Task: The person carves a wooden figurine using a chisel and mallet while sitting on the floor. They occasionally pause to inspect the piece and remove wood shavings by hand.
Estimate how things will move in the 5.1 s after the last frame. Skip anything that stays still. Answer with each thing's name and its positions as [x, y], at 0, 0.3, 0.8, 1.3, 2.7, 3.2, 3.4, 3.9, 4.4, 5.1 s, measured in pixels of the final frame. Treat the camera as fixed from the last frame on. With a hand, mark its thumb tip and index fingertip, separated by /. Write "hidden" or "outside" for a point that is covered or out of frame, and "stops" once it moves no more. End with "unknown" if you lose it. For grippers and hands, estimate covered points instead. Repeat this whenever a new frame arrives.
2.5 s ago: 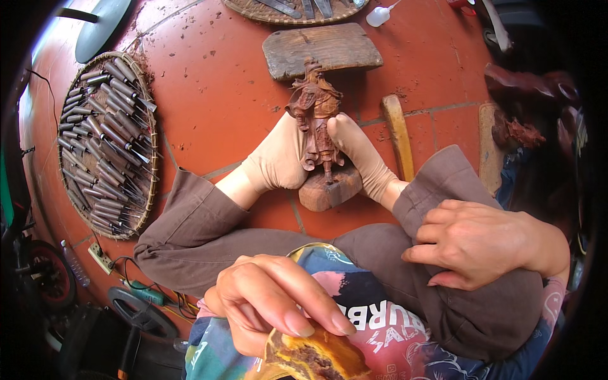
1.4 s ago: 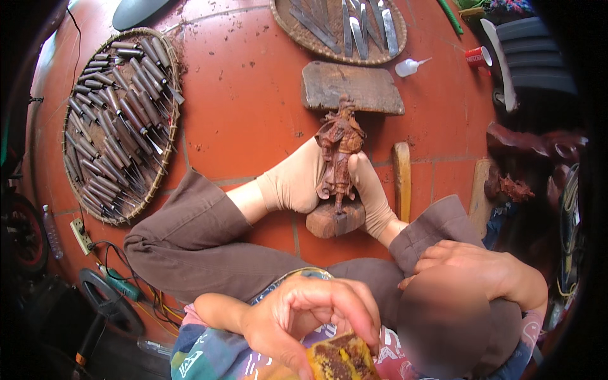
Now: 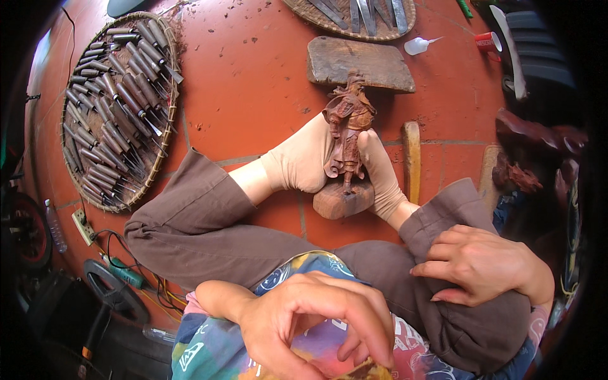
yellow pastry with brown filling: [366, 374] [374, 359] [406, 326] [395, 291] [410, 336] [410, 330] [407, 329] [408, 330] [406, 328] [414, 321]
left hand: outside/[377, 351] [326, 377]/[380, 333] [360, 360]/[416, 295] [358, 315]/[406, 260] [384, 352]/[414, 315] [383, 347]/[414, 308] [381, 348]/[411, 308] [382, 348]/[412, 308] [381, 346]/[410, 305] [386, 341]/[418, 301]
right hand: [439, 298]/[423, 272] [439, 297]/[424, 273] [439, 299]/[420, 272] [438, 298]/[417, 271] [443, 298]/[437, 277] [442, 297]/[436, 275] [443, 295]/[437, 273] [442, 296]/[436, 274] [441, 297]/[433, 273] [444, 295]/[427, 270]

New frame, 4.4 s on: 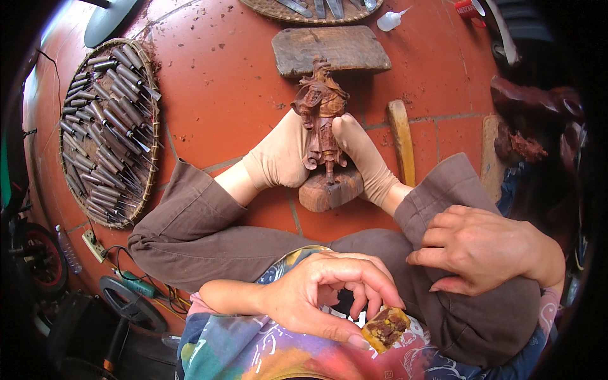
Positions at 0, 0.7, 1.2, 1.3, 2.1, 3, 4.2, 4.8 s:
yellow pastry with brown filling: [386, 328] [398, 319] [388, 321] [386, 321] [402, 347] [402, 338] hidden [383, 319]
left hand: [356, 347]/[393, 302] [366, 340]/[403, 296] [356, 345]/[395, 298] [356, 344]/[395, 297] [356, 375]/[415, 308] [361, 365]/[412, 303] unknown
right hand: [439, 287]/[428, 262] [441, 286]/[420, 259] [438, 287]/[418, 259] [438, 287]/[419, 260] [434, 284]/[427, 263] [418, 260]/[416, 239] [364, 169]/[369, 161] [389, 207]/[380, 193]

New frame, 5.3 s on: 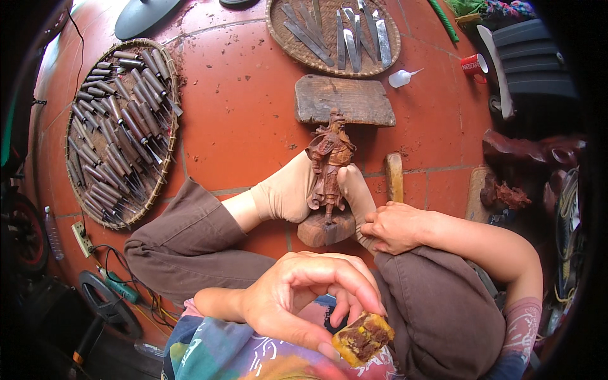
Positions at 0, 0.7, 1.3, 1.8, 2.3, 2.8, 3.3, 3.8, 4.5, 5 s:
yellow pastry with brown filling: [363, 339] [357, 343] [358, 339] [360, 346] [364, 351] [363, 351] hidden hidden hidden hidden
left hand: [323, 357]/[377, 308] [314, 363]/[370, 311] [321, 359]/[370, 314] [316, 365]/[371, 318] [318, 370]/[375, 321] [320, 363]/[365, 329] outside/[380, 370] [236, 227]/[235, 192] [309, 247]/[317, 218] [307, 239]/[321, 219]
right hand: [378, 246]/[371, 234] [379, 247]/[369, 232] [375, 247]/[369, 235] [377, 246]/[369, 234] [380, 245]/[373, 232] [380, 245]/[372, 232] [381, 247]/[373, 232] [402, 207]/[404, 190] [319, 202]/[322, 185] [325, 190]/[326, 172]

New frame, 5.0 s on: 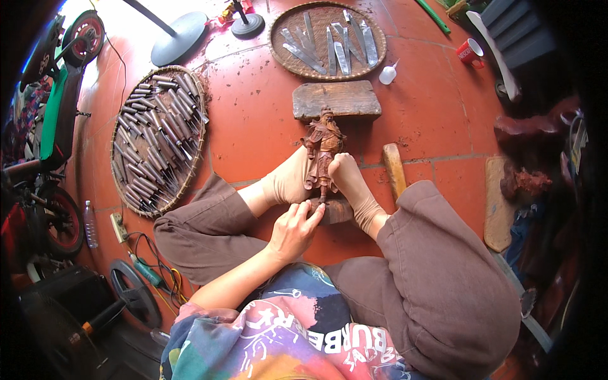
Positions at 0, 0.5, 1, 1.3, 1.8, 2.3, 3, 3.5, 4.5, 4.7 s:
long wooden mallet: [395, 173] [436, 204] [414, 254] [413, 260] [418, 228] [402, 237] [419, 232] [413, 232] [421, 239] [418, 237]
left hand: [311, 226]/[322, 205] [319, 226]/[326, 214] [319, 229]/[327, 219] [323, 232]/[326, 216] [327, 219]/[343, 209] [157, 140]/[166, 142] [99, 170]/[106, 168] [119, 170]/[123, 167] [131, 160]/[137, 157] [250, 135]/[255, 133]
right hand: [335, 186]/[335, 171] [449, 217]/[442, 193] [428, 226]/[412, 201] [425, 226]/[406, 200] [409, 208]/[395, 201] [404, 210]/[396, 206] [408, 217]/[398, 201] [409, 209]/[398, 201] [416, 210]/[401, 198] [416, 208]/[402, 198]

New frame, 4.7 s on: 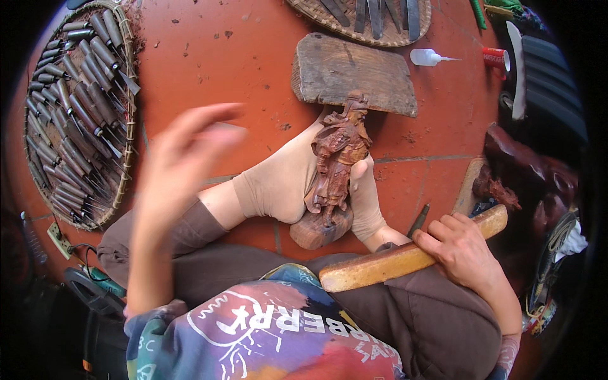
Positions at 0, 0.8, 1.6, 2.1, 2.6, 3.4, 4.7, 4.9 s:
carved wooden figurine: [337, 169] [344, 224] [343, 222] [345, 221] [345, 182] [344, 175] [371, 179] [362, 180]
long wooden mallet: [414, 255] [421, 253] [422, 252] [423, 251] [425, 248] [423, 247] [425, 180] [415, 180]
left hand: [220, 127]/[220, 111] [326, 251]/[333, 216] [323, 247]/[331, 216] [330, 247]/[331, 217] [353, 193]/[338, 168] [356, 154]/[328, 143] [375, 203]/[356, 182] [367, 200]/[343, 178]
right hand: [432, 251]/[422, 238] [440, 251]/[430, 237] [439, 245]/[429, 235] [440, 244]/[431, 234] [443, 239]/[433, 228] [443, 242]/[434, 229] [414, 212]/[424, 191] [416, 207]/[424, 188]

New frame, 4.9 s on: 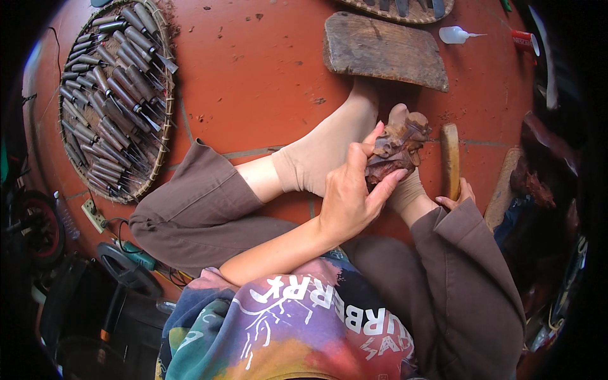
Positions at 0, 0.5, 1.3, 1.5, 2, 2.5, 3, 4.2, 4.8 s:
carved wooden figurine: [394, 154] [407, 167] [417, 193] [401, 201] [404, 196] [397, 200] [399, 199] [369, 194] [391, 187]
long wooden mallet: [451, 166] [448, 147] stops
left hand: [398, 174]/[374, 150] [405, 193]/[382, 169] [390, 224]/[392, 182] [360, 161]/[361, 139] [342, 43]/[349, 2] [341, 190]/[354, 176] [342, 192]/[355, 177] [340, 190]/[346, 164] [365, 196]/[368, 167]
right hand: [452, 195]/[460, 176] [427, 207]/[429, 147] [423, 229]/[408, 167] [415, 232]/[404, 171] [414, 230]/[406, 167] [415, 231]/[405, 168] [417, 228]/[405, 164] [392, 216]/[372, 167] [401, 226]/[391, 149]

